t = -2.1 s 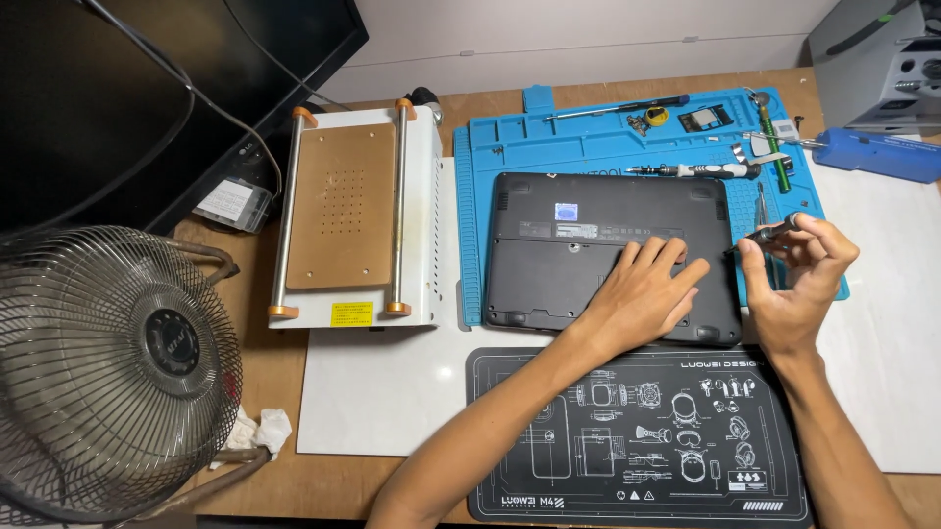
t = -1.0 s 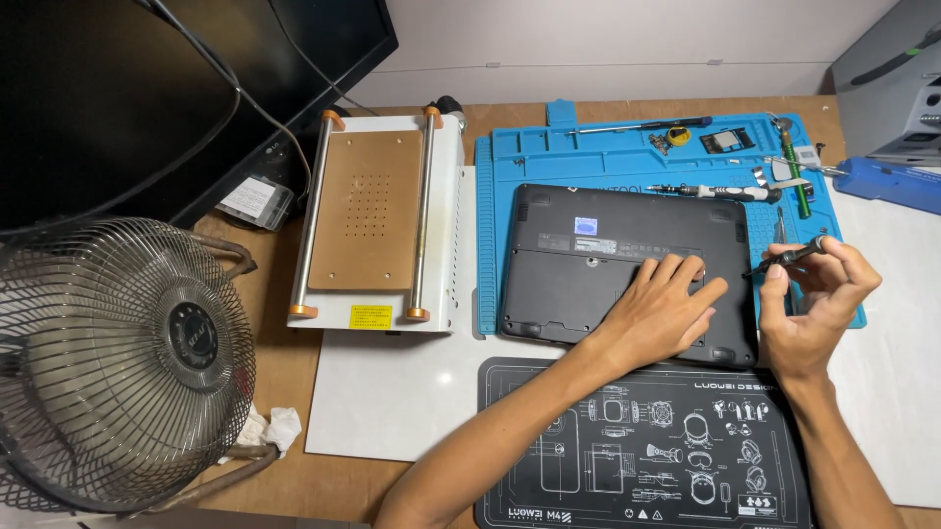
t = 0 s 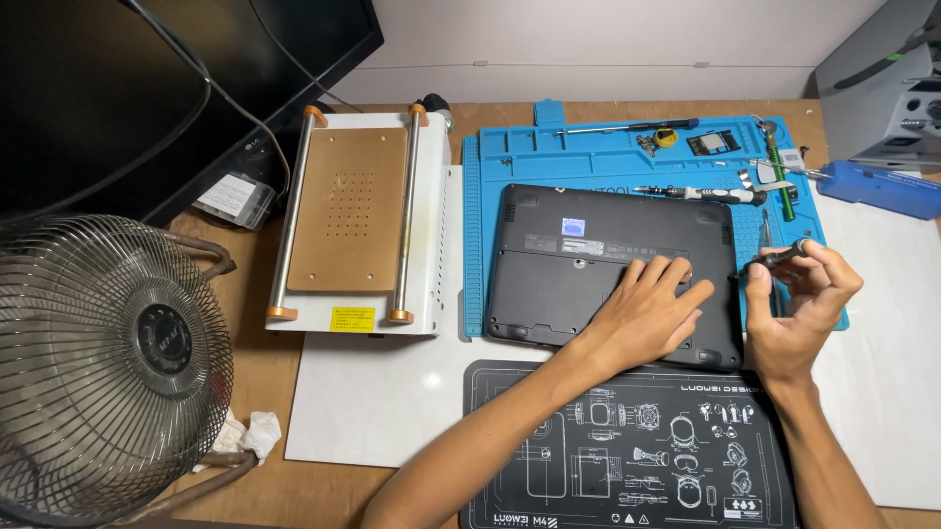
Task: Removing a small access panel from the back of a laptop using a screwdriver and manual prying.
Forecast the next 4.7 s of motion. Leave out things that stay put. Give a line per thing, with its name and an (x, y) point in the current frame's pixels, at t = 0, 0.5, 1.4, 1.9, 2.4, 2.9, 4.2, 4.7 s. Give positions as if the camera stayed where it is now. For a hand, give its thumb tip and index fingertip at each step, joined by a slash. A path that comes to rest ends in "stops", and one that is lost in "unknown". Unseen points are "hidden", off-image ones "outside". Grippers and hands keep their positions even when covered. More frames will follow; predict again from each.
black precision screwdriver with silver cap: (772, 260) (775, 258) (774, 261) (774, 260) (799, 263) (764, 284) (760, 287) (757, 286)
left hand: (695, 315)/(698, 297) (696, 312)/(696, 295) (698, 300)/(695, 295) (698, 299)/(695, 294) (702, 299)/(703, 291) (696, 293)/(700, 288) (514, 170)/(528, 161) (502, 170)/(511, 159)
right hand: (760, 268)/(809, 251) (761, 269)/(814, 249) (759, 274)/(813, 252) (760, 274)/(810, 251) (775, 275)/(841, 259) (745, 292)/(822, 290) (739, 295)/(816, 292) (737, 294)/(813, 291)

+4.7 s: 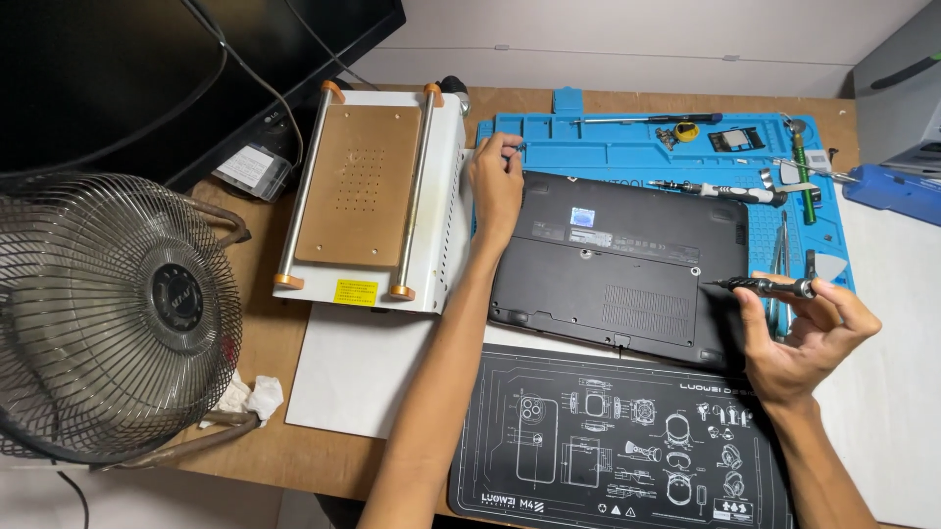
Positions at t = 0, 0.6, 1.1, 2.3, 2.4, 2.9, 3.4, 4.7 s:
black precision screwdriver with silver cap: (760, 285) (759, 285) (753, 273) (495, 298) (497, 294) (494, 288) stops
left hand: (513, 155)/(521, 144) (512, 153)/(520, 141) (519, 155)/(529, 147) (525, 154)/(534, 155) stops
right hand: (740, 293)/(817, 292) (740, 292)/(815, 291) (733, 283)/(806, 268) (494, 313)/(495, 293) (493, 311)/(494, 290) (489, 309)/(484, 285) (486, 311)/(482, 288) (493, 311)/(490, 285)

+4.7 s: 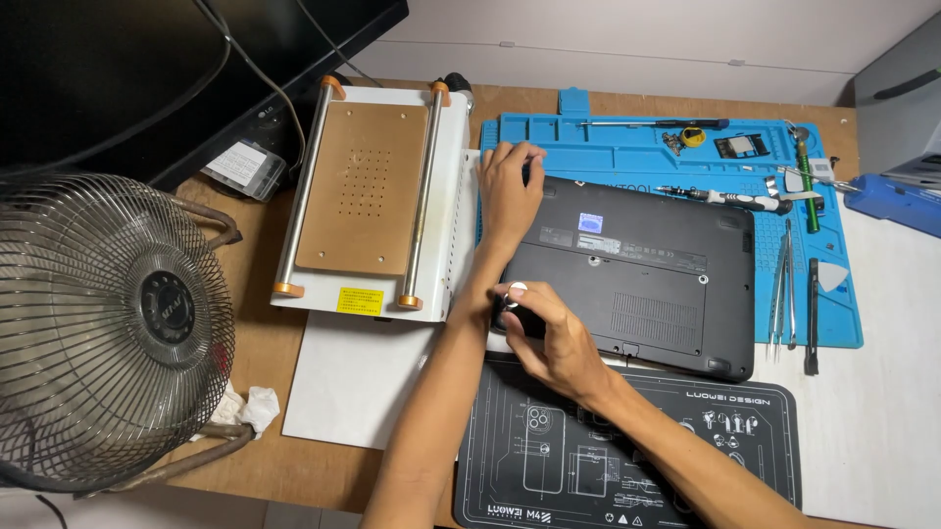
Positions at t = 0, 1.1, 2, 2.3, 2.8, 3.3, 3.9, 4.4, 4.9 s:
left hand: (535, 159)/(542, 161) (536, 157)/(544, 159) (536, 158)/(543, 161) (536, 158)/(543, 161) (536, 159)/(542, 160) (536, 159)/(543, 160) (535, 160)/(543, 161) (506, 158)/(534, 147) (504, 158)/(534, 147)

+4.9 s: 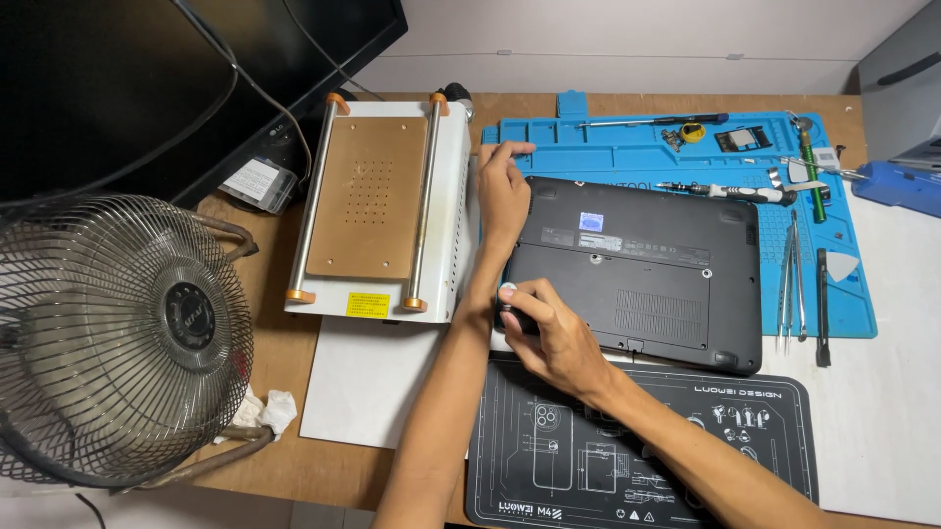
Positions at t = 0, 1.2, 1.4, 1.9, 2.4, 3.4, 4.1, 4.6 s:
left hand: (503, 163)/(532, 151) (518, 157)/(536, 153) stops

